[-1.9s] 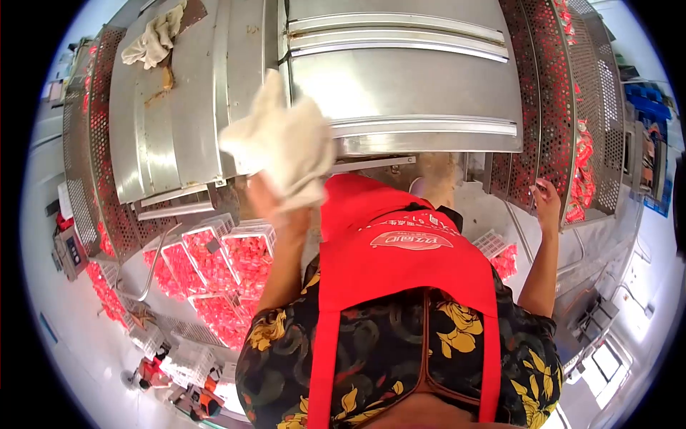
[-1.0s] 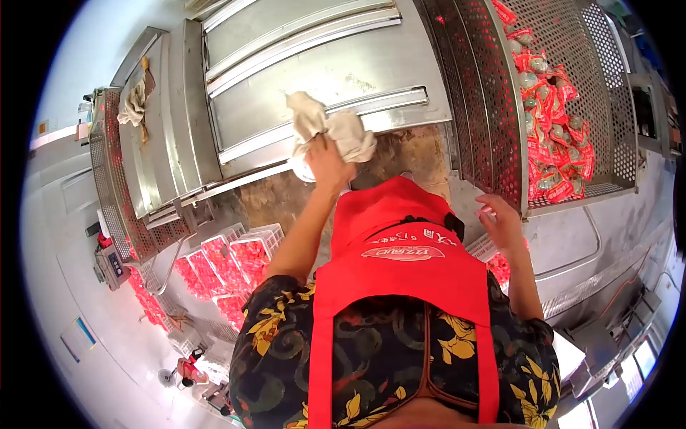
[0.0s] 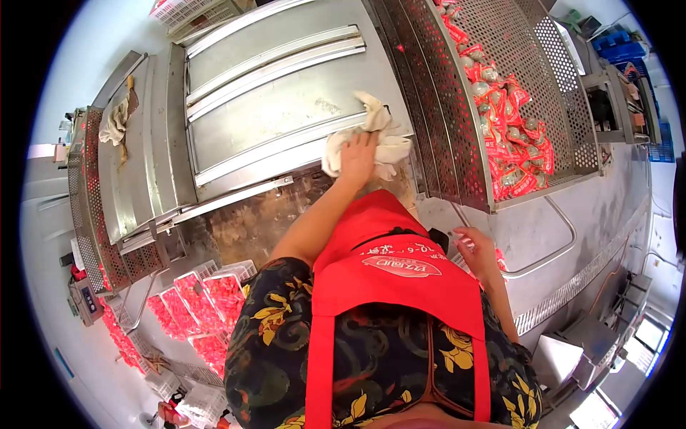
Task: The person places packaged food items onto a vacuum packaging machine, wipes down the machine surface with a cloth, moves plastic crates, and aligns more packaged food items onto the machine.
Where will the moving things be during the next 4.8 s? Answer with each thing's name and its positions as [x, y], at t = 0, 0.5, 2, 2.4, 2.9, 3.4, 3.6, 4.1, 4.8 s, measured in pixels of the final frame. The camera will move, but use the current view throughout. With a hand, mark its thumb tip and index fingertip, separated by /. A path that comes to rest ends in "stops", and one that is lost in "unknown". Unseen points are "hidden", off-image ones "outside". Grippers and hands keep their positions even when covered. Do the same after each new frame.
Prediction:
white wiping cloth: [368, 142] [350, 144] [238, 193] [288, 172] [375, 149] [336, 158] [289, 173] [118, 185] hidden
left hand: [373, 161]/[381, 133] [334, 160]/[342, 139] [231, 192]/[223, 183] [290, 174]/[282, 162] [390, 158]/[396, 139] [332, 163]/[336, 149] [277, 176]/[273, 165] [109, 200]/[91, 203] [317, 237]/[332, 218]
right hand: [457, 244]/[458, 232] [432, 225]/[433, 212] [406, 235]/[405, 225] [431, 223]/[430, 214] [477, 231]/[476, 220] [467, 227]/[465, 216] [433, 216]/[429, 204] [284, 251]/[285, 239] [352, 399]/[358, 398]

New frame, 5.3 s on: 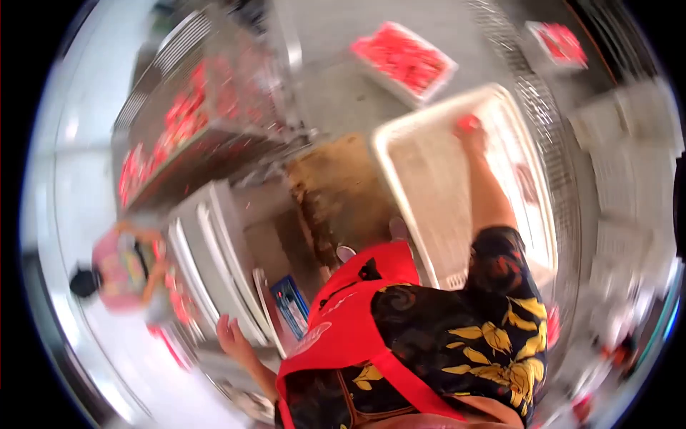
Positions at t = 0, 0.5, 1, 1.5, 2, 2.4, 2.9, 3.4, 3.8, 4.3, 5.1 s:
red food packet: [467, 124] [479, 143] [367, 159] [216, 322] [230, 321] hidden hidden hidden hidden hidden hidden
cream plastic crate: [466, 188] [466, 188] [466, 188] [466, 188] [466, 188] [466, 188] [466, 188] [473, 197] [466, 182] [478, 84] outside
left hand: [232, 322]/[223, 316] [250, 325]/[243, 320] [264, 334]/[258, 328] [307, 379]/[305, 378] [389, 379]/[391, 382] [434, 365]/[439, 369] [407, 302]/[405, 297] [429, 215]/[426, 207] [408, 185]/[407, 190] [393, 75]/[398, 80] outside
right hand: [462, 125]/[471, 124] [486, 136]/[487, 141] [360, 174]/[369, 168] [213, 322]/[211, 322] [231, 319]/[231, 321] [246, 348]/[242, 345] [370, 383]/[370, 382] [392, 357]/[395, 356] [384, 320]/[389, 320] [380, 291]/[387, 292] [414, 142]/[419, 149]

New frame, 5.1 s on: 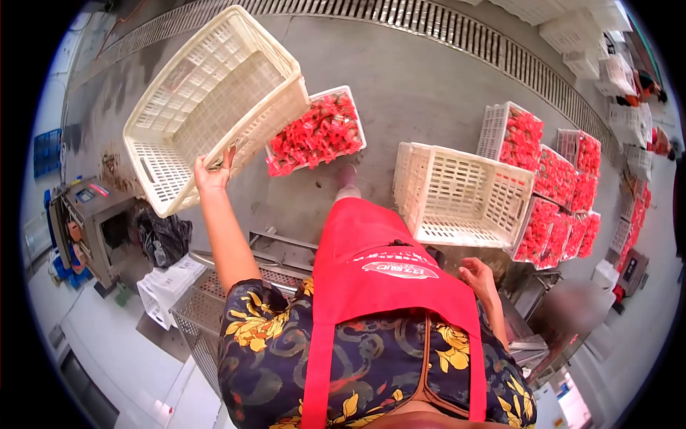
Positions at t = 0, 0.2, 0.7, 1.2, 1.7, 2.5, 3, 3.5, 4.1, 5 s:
cream plastic crate: [212, 109] [209, 116] [217, 108] [271, 60] [288, 69] [277, 46] stops
white slotted plastic crate: hidden hidden outside outside outside outside outside outside [510, 24] [544, 187]
left hand: [205, 153]/[219, 149] [198, 155]/[216, 151] [210, 129]/[231, 132] [260, 65]/[263, 76] [273, 65]/[279, 77] outside outside outside outside/[521, 2] [603, 147]/[603, 157]
right hand: [461, 269]/[463, 263] [450, 249]/[454, 241] [468, 218]/[471, 212] [460, 232]/[465, 227] [464, 192]/[468, 190] [523, 69]/[521, 74] [534, 64]/[532, 64] outside/[508, 0] [524, 13]/[541, 39] [512, 205]/[505, 223]

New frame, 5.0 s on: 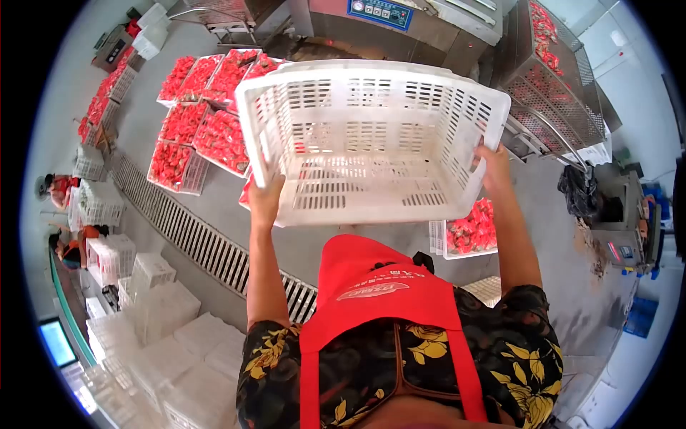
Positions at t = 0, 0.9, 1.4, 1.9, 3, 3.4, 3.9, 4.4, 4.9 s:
white slotted plastic crate: [370, 142] [389, 113] [388, 117] [386, 114] [377, 141] stops
white crate full of red packets: [466, 228] [466, 228] [466, 228] [466, 228] [466, 228] [466, 228] [469, 233] [475, 244] [492, 207]
left hand: [279, 176]/[269, 162] [313, 96]/[316, 93] [317, 94]/[321, 88] [317, 86]/[323, 82] [376, 121]/[374, 113] [447, 215]/[446, 219] [448, 216]/[446, 223] [444, 222]/[446, 231] [460, 175]/[453, 185]
right hand: [477, 149]/[479, 135] [459, 121]/[459, 118] [460, 119]/[459, 117] [458, 117]/[457, 115] [464, 236]/[464, 234] [511, 261]/[509, 264] [515, 227]/[509, 229] [519, 241]/[512, 242] unknown

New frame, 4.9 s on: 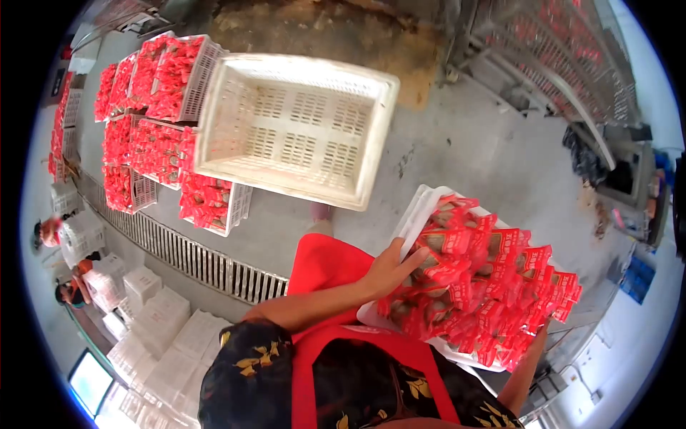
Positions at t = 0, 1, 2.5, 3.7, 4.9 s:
white crate full of red packets: [477, 281] [264, 119] [264, 120] [258, 117] [258, 117]
left hand: [421, 248]/[413, 247] [146, 73]/[172, 95] [158, 99]/[165, 95] [493, 80]/outside [334, 336]/[349, 309]

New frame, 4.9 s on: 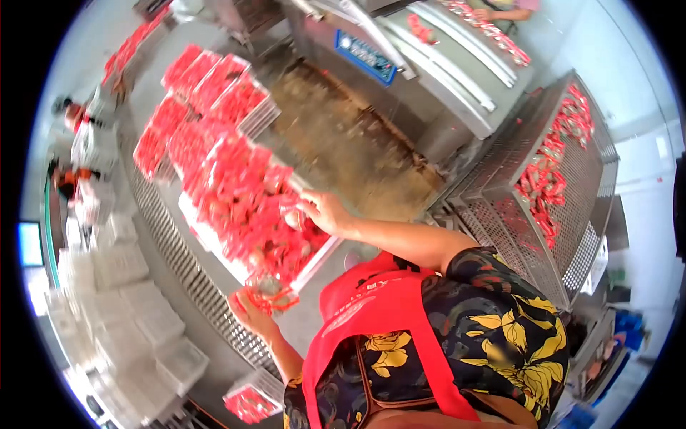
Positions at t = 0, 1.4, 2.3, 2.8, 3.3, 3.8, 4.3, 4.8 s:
bunch of red food packets: [268, 293] [441, 34] [428, 30] stops
red food packet: [295, 217] [492, 67] [472, 67] [480, 71] [481, 76] [485, 79] [489, 78] [489, 70]
left hand: [239, 295]/[246, 293] [442, 12]/[441, 16] [469, 59]/[463, 64] [476, 71]/[474, 72] [472, 74]/[474, 71] [475, 77]/[478, 73] [477, 73]/[477, 72] [439, 30]/[440, 30]
right hand: [300, 206]/[303, 204] [499, 74]/[498, 70] [473, 74]/[473, 76] [480, 80]/[481, 80] [483, 89]/[485, 87] [486, 90]/[489, 91] [490, 90]/[488, 90] [457, 48]/[454, 52]

